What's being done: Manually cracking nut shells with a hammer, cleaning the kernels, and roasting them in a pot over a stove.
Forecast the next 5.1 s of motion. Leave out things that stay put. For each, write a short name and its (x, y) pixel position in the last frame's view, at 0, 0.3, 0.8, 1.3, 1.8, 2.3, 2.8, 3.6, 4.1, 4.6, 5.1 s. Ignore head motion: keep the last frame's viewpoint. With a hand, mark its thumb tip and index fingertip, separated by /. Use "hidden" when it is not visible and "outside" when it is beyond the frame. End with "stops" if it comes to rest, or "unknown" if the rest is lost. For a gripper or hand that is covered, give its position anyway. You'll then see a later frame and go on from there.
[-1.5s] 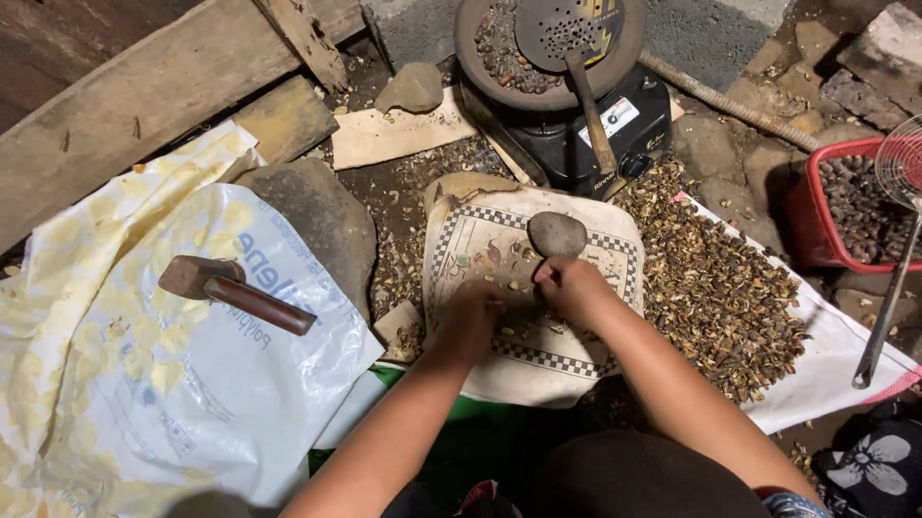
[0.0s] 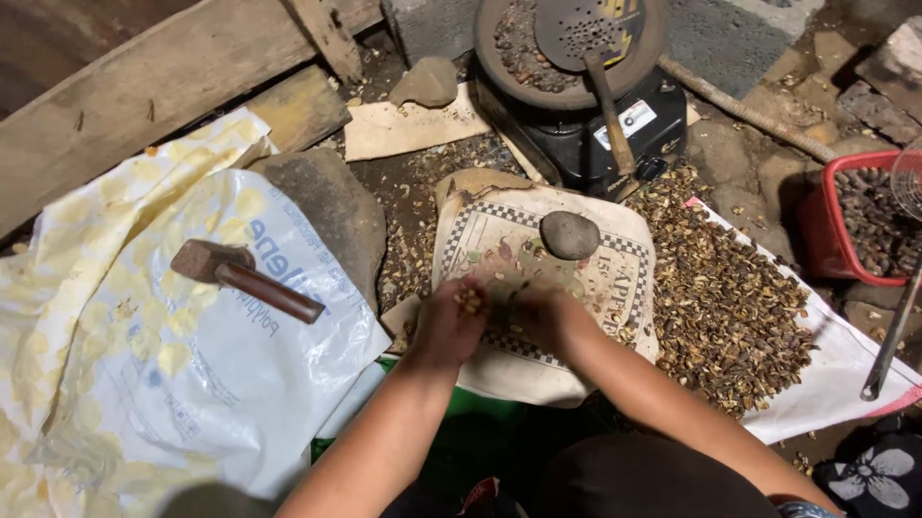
hammer with brown handle: (238, 275) (238, 275) (238, 275) (238, 275) (238, 275) (238, 275) (238, 275) (238, 275) (238, 275) (245, 278) (305, 315)
handful of pale yellow kernels: (470, 299) (469, 316) (484, 313) (434, 330) (483, 349) (509, 380) (496, 370) (522, 381) (399, 274) (285, 299) (203, 317)
left hand: (466, 275)/(472, 279) (460, 292)/(470, 290) (474, 299)/(500, 286) (428, 296)/(438, 304) (486, 315)/(508, 300) (505, 351)/(523, 352) (495, 345)/(509, 342) (522, 360)/(530, 362) (403, 238)/(424, 247) (146, 313)/(149, 306) (150, 313)/(143, 308)
right hand: (519, 316)/(516, 309) (507, 325)/(506, 324) (502, 337)/(492, 322) (544, 403)/(543, 390) (585, 416)/(586, 412) (557, 399)/(560, 388) (567, 390)/(567, 381) (616, 403)/(613, 392) (489, 285)/(471, 263) (248, 308)/(264, 275) (307, 321)/(328, 288)

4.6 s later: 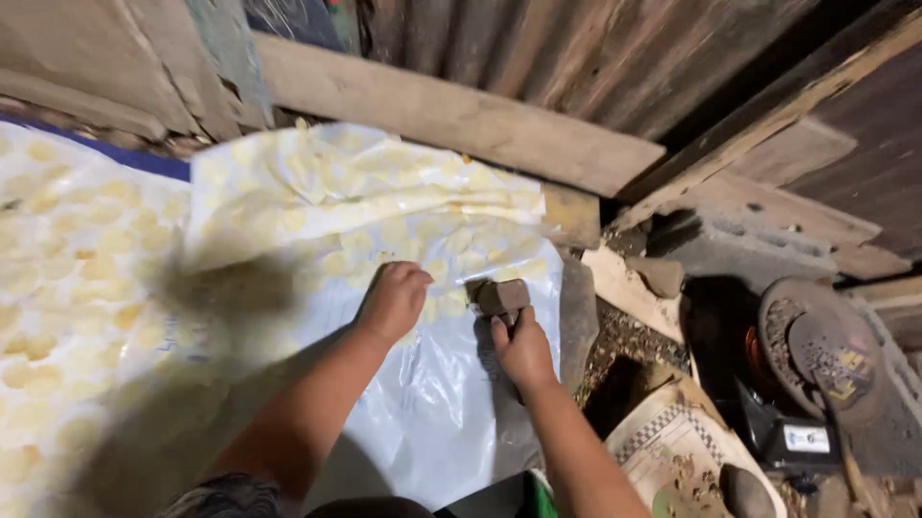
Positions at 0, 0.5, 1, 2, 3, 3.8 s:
hammer with brown handle: (509, 319) (536, 388) (673, 304) (606, 303) (571, 304) (524, 309)
handful of pale yellow kernels: (569, 377) (466, 333) (381, 296) stops
left hand: (415, 278)/(420, 273) (425, 283)/(426, 276) (525, 297)/(536, 286) (507, 310)/(531, 298) (416, 282)/(420, 276) (413, 289)/(414, 271)
right hand: (484, 339)/(510, 324) (522, 390)/(551, 377) (649, 310)/(645, 309) (585, 307)/(600, 317) (552, 309)/(574, 304) (521, 314)/(543, 313)

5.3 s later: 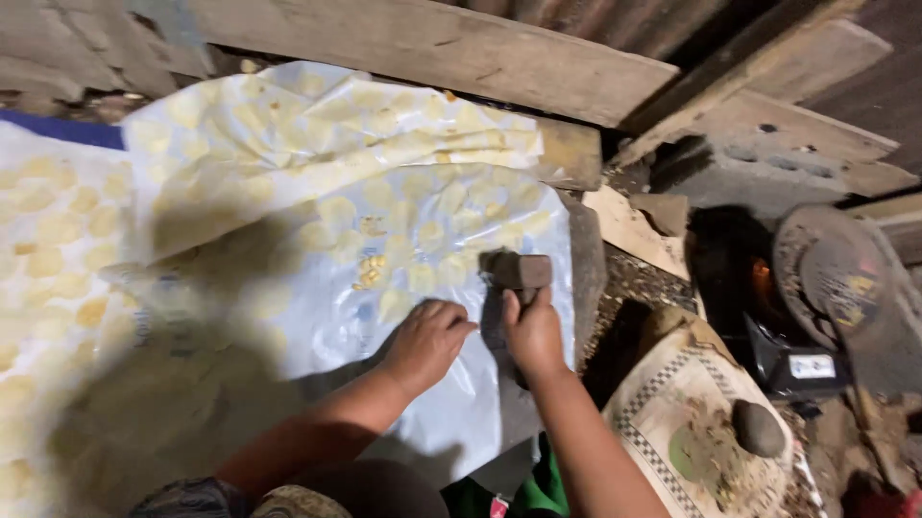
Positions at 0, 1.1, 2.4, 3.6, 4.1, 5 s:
hammer with brown handle: (524, 292) (521, 301) (499, 300) (511, 263) (563, 280) (506, 288)
left hand: (452, 334)/(462, 325) (448, 281)/(455, 253) (438, 259)/(444, 230) (363, 269)/(370, 257) (446, 287)/(448, 272) (423, 298)/(435, 281)
right hand: (512, 292)/(540, 289) (515, 307)/(528, 293) (490, 313)/(514, 311) (493, 280)/(516, 278) (527, 295)/(540, 296) (489, 304)/(509, 301)

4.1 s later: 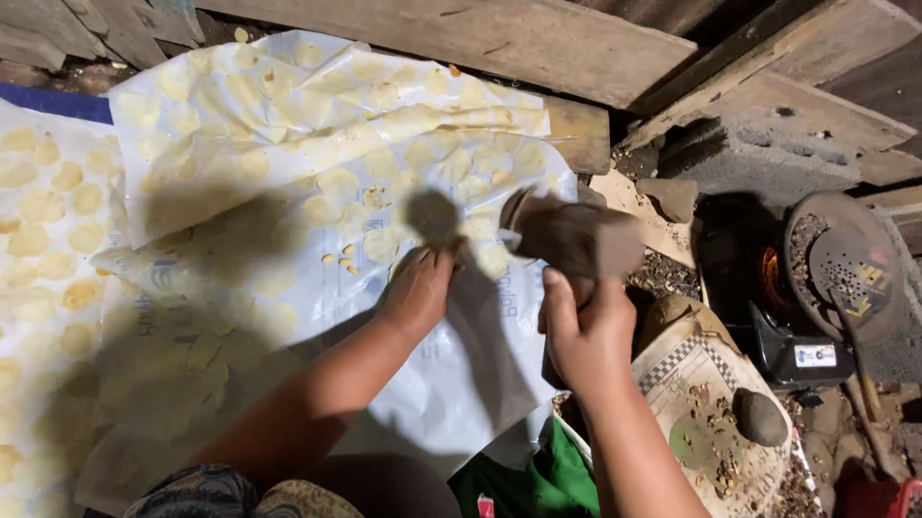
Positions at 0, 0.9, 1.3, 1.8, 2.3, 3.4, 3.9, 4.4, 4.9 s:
hammer with brown handle: (576, 266) (515, 273) (486, 292) (481, 290) (459, 283) (373, 238) (351, 252) (360, 244) (328, 253)
white plastic sheet with blue lettering: (353, 302) (353, 302) (362, 303) (354, 322) stops
left hand: (451, 271)/(454, 255) (428, 281)/(440, 264) (406, 269)/(398, 232) (330, 273)/(333, 257) (321, 265)/(321, 259) (302, 272)/(299, 257) (278, 300)/(283, 283) (302, 282)/(286, 254) (157, 302)/(125, 277)
right hand: (538, 281)/(551, 282) (497, 290)/(518, 287) (474, 305)/(503, 287) (467, 300)/(498, 289) (448, 300)/(472, 292) (359, 261)/(372, 248) (337, 265)/(372, 250) (328, 276)/(338, 264) (315, 284)/(345, 267)

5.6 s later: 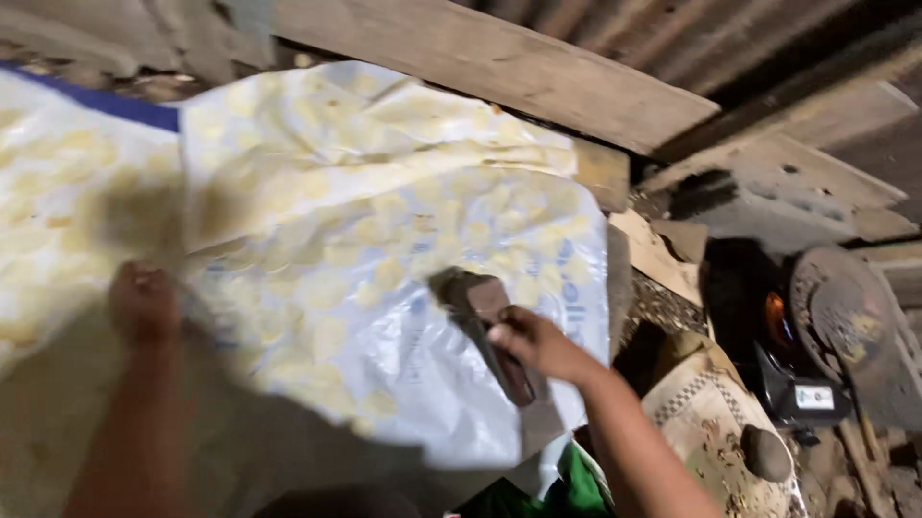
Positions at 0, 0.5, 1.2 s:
left hand: (157, 267)/(157, 277) (134, 245)/(109, 257) (322, 275)/(298, 238)
right hand: (507, 322)/(522, 316) (587, 203)/(586, 209) (557, 306)/(567, 286)

